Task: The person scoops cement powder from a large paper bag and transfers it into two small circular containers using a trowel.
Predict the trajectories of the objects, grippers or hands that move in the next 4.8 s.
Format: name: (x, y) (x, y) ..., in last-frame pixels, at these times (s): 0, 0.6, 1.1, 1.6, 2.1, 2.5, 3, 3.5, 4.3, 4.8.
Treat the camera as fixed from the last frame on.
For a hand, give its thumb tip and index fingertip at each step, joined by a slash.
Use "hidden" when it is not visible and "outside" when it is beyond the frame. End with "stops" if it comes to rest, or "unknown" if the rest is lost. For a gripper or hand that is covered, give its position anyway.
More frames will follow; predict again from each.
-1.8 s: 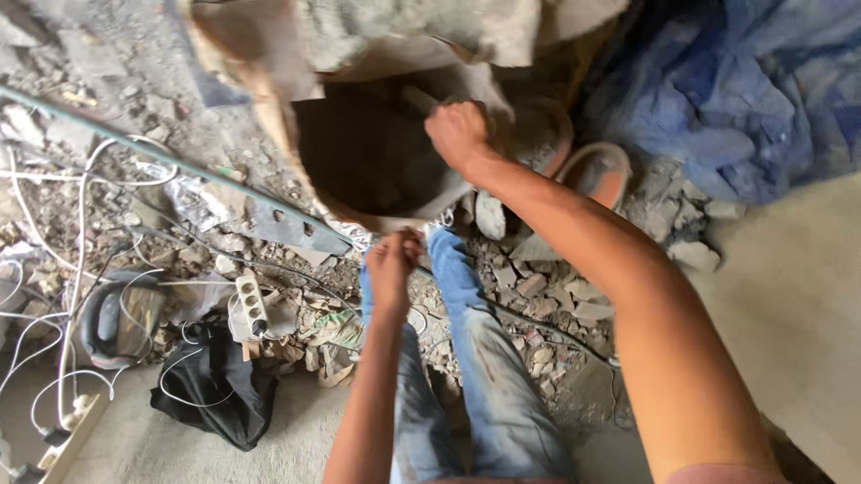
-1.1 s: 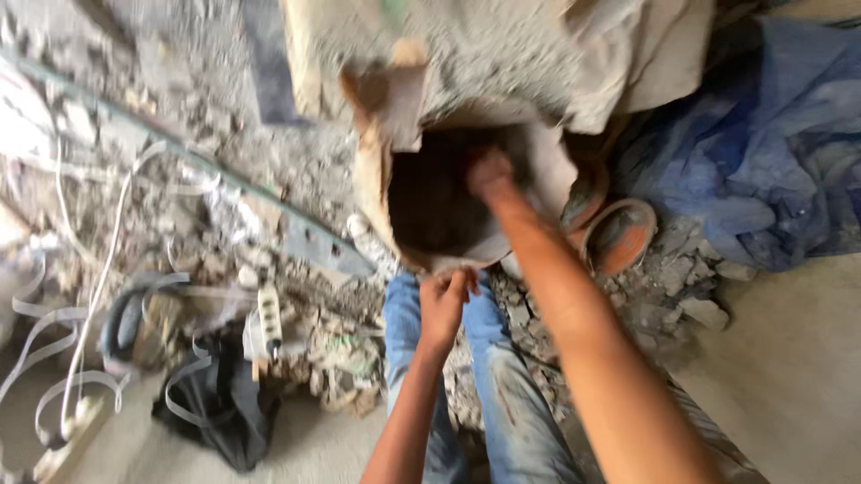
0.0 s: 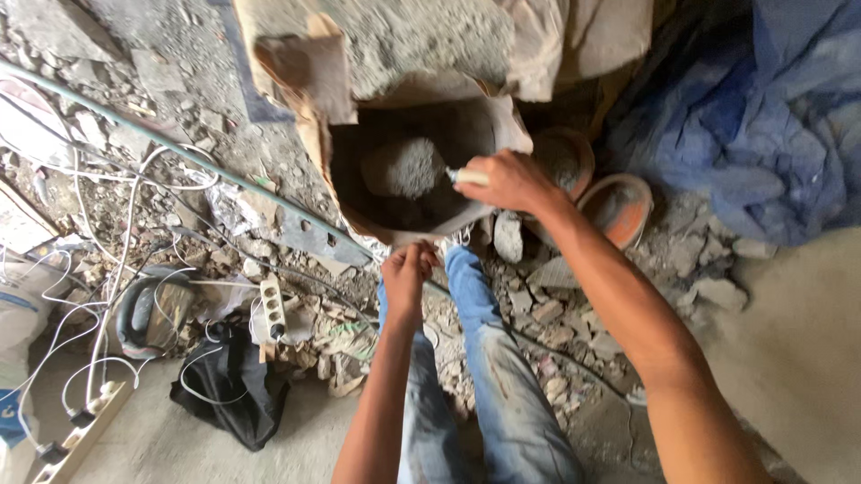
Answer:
metal trowel with pale wooden handle: (437, 172) (558, 205) (634, 265) (626, 242) (648, 229) (459, 150) hidden hidden hidden (435, 185)
open brown paper cement bag with torn top: (414, 161) (419, 159) (432, 172) (434, 164) (415, 166) (409, 164) (413, 157) stops
right hand: (460, 189)/(473, 180) (588, 240)/(592, 227) (629, 290)/(618, 301) (612, 270)/(615, 273) (638, 269)/(639, 260) (474, 176)/(481, 157) (458, 163)/(471, 164) (459, 183)/(473, 185) (438, 205)/(448, 200) (437, 175)/(459, 184)

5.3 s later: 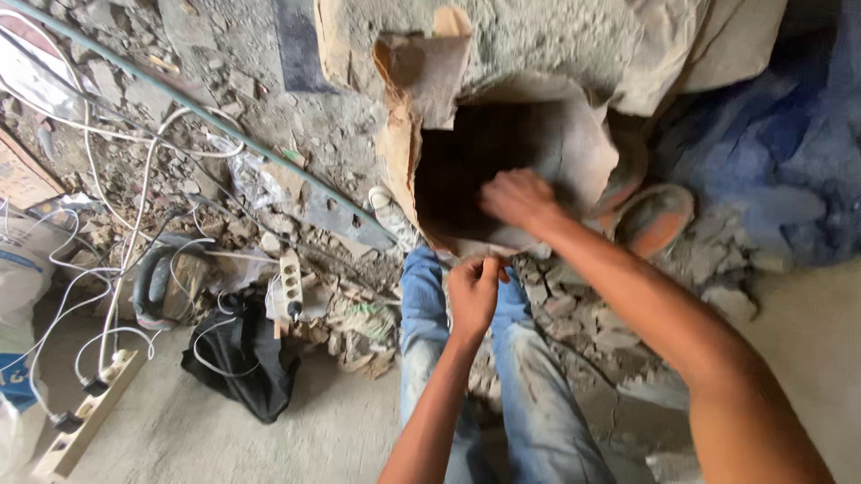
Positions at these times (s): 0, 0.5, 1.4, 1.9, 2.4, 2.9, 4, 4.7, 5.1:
metal trowel with pale wooden handle: hidden hidden (473, 174) (499, 188) (665, 267) (677, 300) (705, 233) hidden hidden
open brown paper cement bag with torn top: (495, 164) (491, 172) (484, 168) (480, 170) (478, 173) (496, 188) (482, 165) (474, 171) (475, 176)
left hand: (493, 261)/(506, 275) (494, 264)/(504, 280) (482, 265)/(496, 277) (469, 264)/(485, 275) (464, 259)/(477, 270) (475, 267)/(487, 280) (469, 248)/(483, 277) (483, 256)/(495, 285) (491, 263)/(504, 289)
right hand: (492, 202)/(504, 200) (494, 165)/(504, 168) (480, 185)/(488, 174) (528, 209)/(536, 196) (686, 310)/(689, 289) (671, 312)/(654, 319) (725, 284)/(735, 259) (517, 150)/(516, 142) (511, 154)/(514, 144)

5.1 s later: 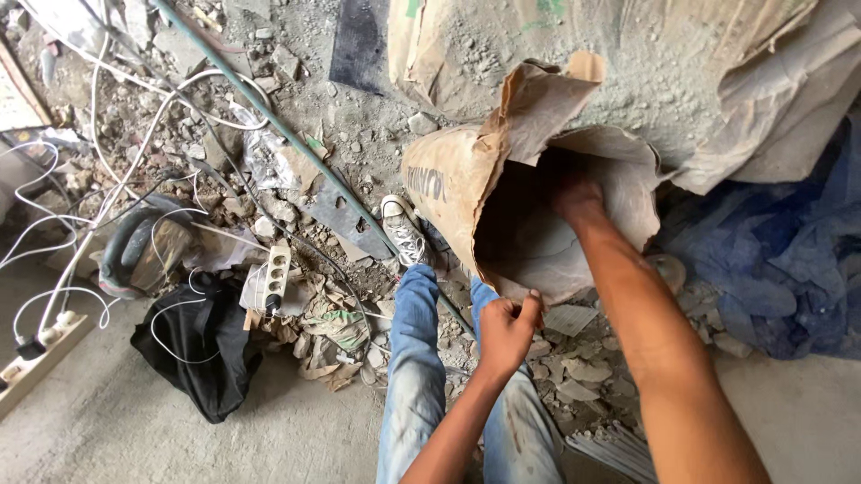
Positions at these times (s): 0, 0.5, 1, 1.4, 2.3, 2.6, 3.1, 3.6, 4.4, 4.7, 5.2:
metal trowel with pale wooden handle: hidden hidden (525, 213) (564, 225) (694, 368) (666, 353) (659, 335) (707, 376) hidden hidden hidden
open brown paper cement bag with torn top: (535, 204) (538, 199) (536, 202) (536, 200) (552, 222) (552, 227) (552, 236) (530, 211) (537, 217) (541, 214) (554, 211)
left hand: (536, 292)/(541, 321) (534, 291)/(539, 321) (522, 288)/(529, 309) (515, 285)/(521, 306) (508, 298)/(515, 313) (506, 301)/(513, 317) (507, 309)/(515, 324) (493, 298)/(498, 314) (521, 309)/(526, 332) (534, 307)/(534, 333) (543, 309)/(544, 334)
right hand: (548, 192)/(551, 183) (547, 212)/(533, 195) (534, 230)/(540, 214) (593, 255)/(601, 241) (683, 402)/(683, 397) (654, 368)/(641, 370) (666, 356)/(654, 345) (725, 405)/(699, 392) (555, 198)/(555, 188) (548, 199)/(552, 195) (544, 205)/(553, 197)

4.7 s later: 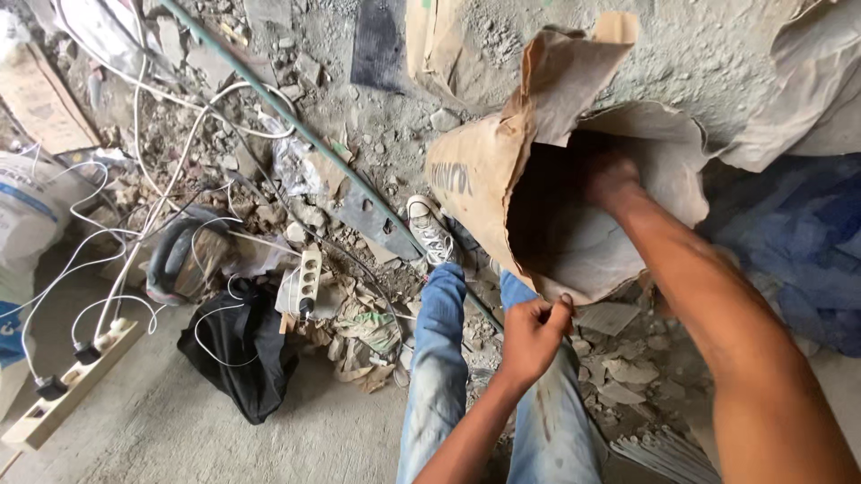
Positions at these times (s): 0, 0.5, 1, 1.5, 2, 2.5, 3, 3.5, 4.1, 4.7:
metal trowel with pale wooden handle: hidden hidden hidden (565, 202) (686, 267) (734, 358) (701, 323) (776, 367) (609, 184) hidden
open brown paper cement bag with torn top: (576, 195) (591, 191) (588, 192) (578, 193) (570, 194) (576, 205) (574, 218) (564, 207) (552, 191) (564, 193)
left hand: (569, 296)/(570, 323) (579, 298)/(581, 324) (569, 292)/(577, 323) (554, 289)/(563, 316) (542, 282)/(553, 309) (537, 285)/(543, 307) (532, 296)/(532, 324) (528, 292)/(533, 314) (534, 290)/(543, 320) (561, 293)/(553, 325)
right hand: (587, 177)/(592, 171) (583, 183)/(592, 174) (562, 179)/(571, 164) (595, 232)/(600, 205) (731, 314)/(746, 296) (716, 397)/(723, 395) (684, 338)/(686, 342) (739, 382)/(751, 384) (643, 219)/(645, 190) (590, 203)/(596, 203)

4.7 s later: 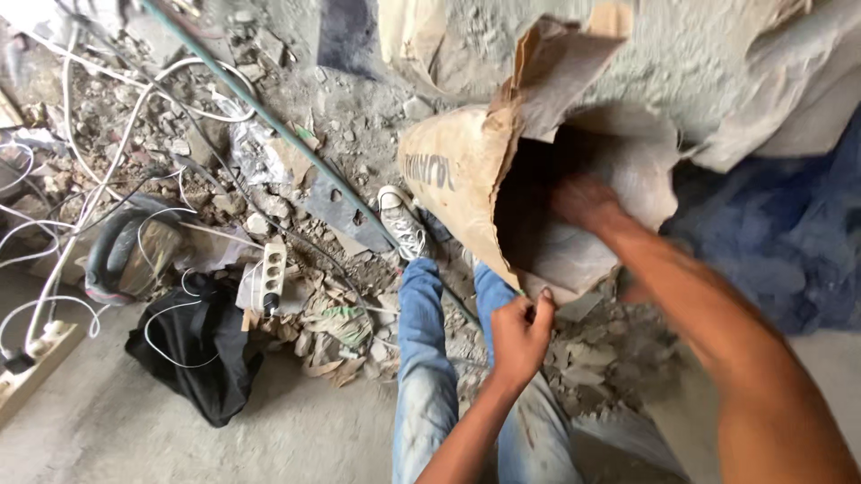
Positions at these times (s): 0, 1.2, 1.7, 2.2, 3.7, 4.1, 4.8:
metal trowel with pale wooden handle: hidden hidden (517, 218) (600, 228) (649, 359) (673, 322) (810, 340)
open brown paper cement bag with torn top: (549, 195) (559, 200) (550, 202) (548, 198) (535, 220) (532, 219) (535, 206)
left hand: (547, 294)/(539, 326) (551, 289)/(555, 318) (535, 293)/(536, 324) (523, 292)/(530, 314) (499, 300)/(504, 310) (501, 297)/(507, 312) (514, 296)/(524, 313)
right hand: (561, 205)/(566, 205) (520, 222)/(527, 222) (538, 235)/(536, 218) (638, 264)/(647, 245) (644, 367)/(633, 386) (668, 335)/(667, 340) (801, 388)/(823, 377)

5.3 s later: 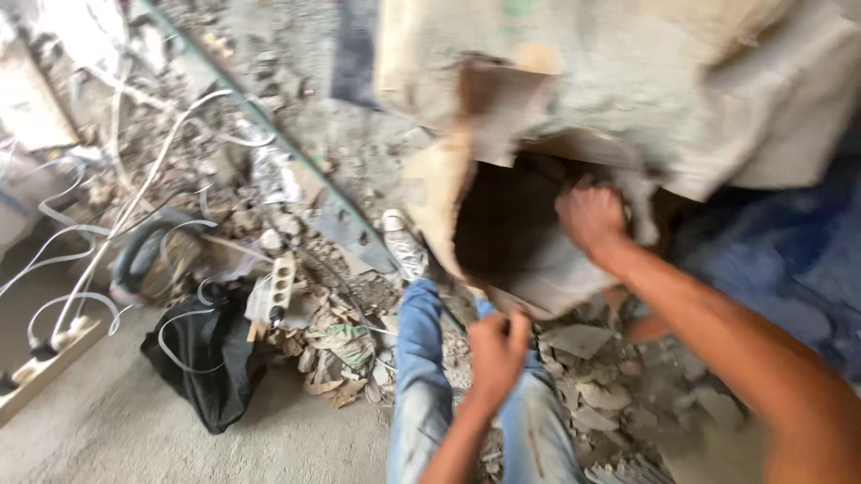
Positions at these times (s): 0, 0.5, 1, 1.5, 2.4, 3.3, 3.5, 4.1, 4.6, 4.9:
metal trowel with pale wooden handle: hidden hidden hidden (520, 224) (723, 363) (654, 360) (662, 380) (677, 355) (729, 395) (787, 311)
open brown paper cement bag with torn top: (531, 222) (525, 210) (530, 219) (526, 213) (522, 215) (520, 229) (532, 228) (526, 222) (501, 223) (520, 211)
left hand: (518, 308)/(511, 335) (529, 310)/(514, 336) (524, 307)/(518, 334) (515, 301)/(518, 322) (485, 303)/(495, 315) (480, 292)/(477, 312) (492, 290)/(493, 311) (491, 293)/(496, 310) (481, 299)/(489, 319) (493, 308)/(498, 334)
right hand: (574, 205)/(576, 189) (555, 219)/(561, 214) (543, 229)/(550, 232) (533, 243)/(549, 233) (736, 414)/(734, 406) (652, 364)/(632, 368) (667, 386)/(644, 391) (675, 362)/(668, 376) (724, 412)/(720, 429) (792, 370)/(811, 368)

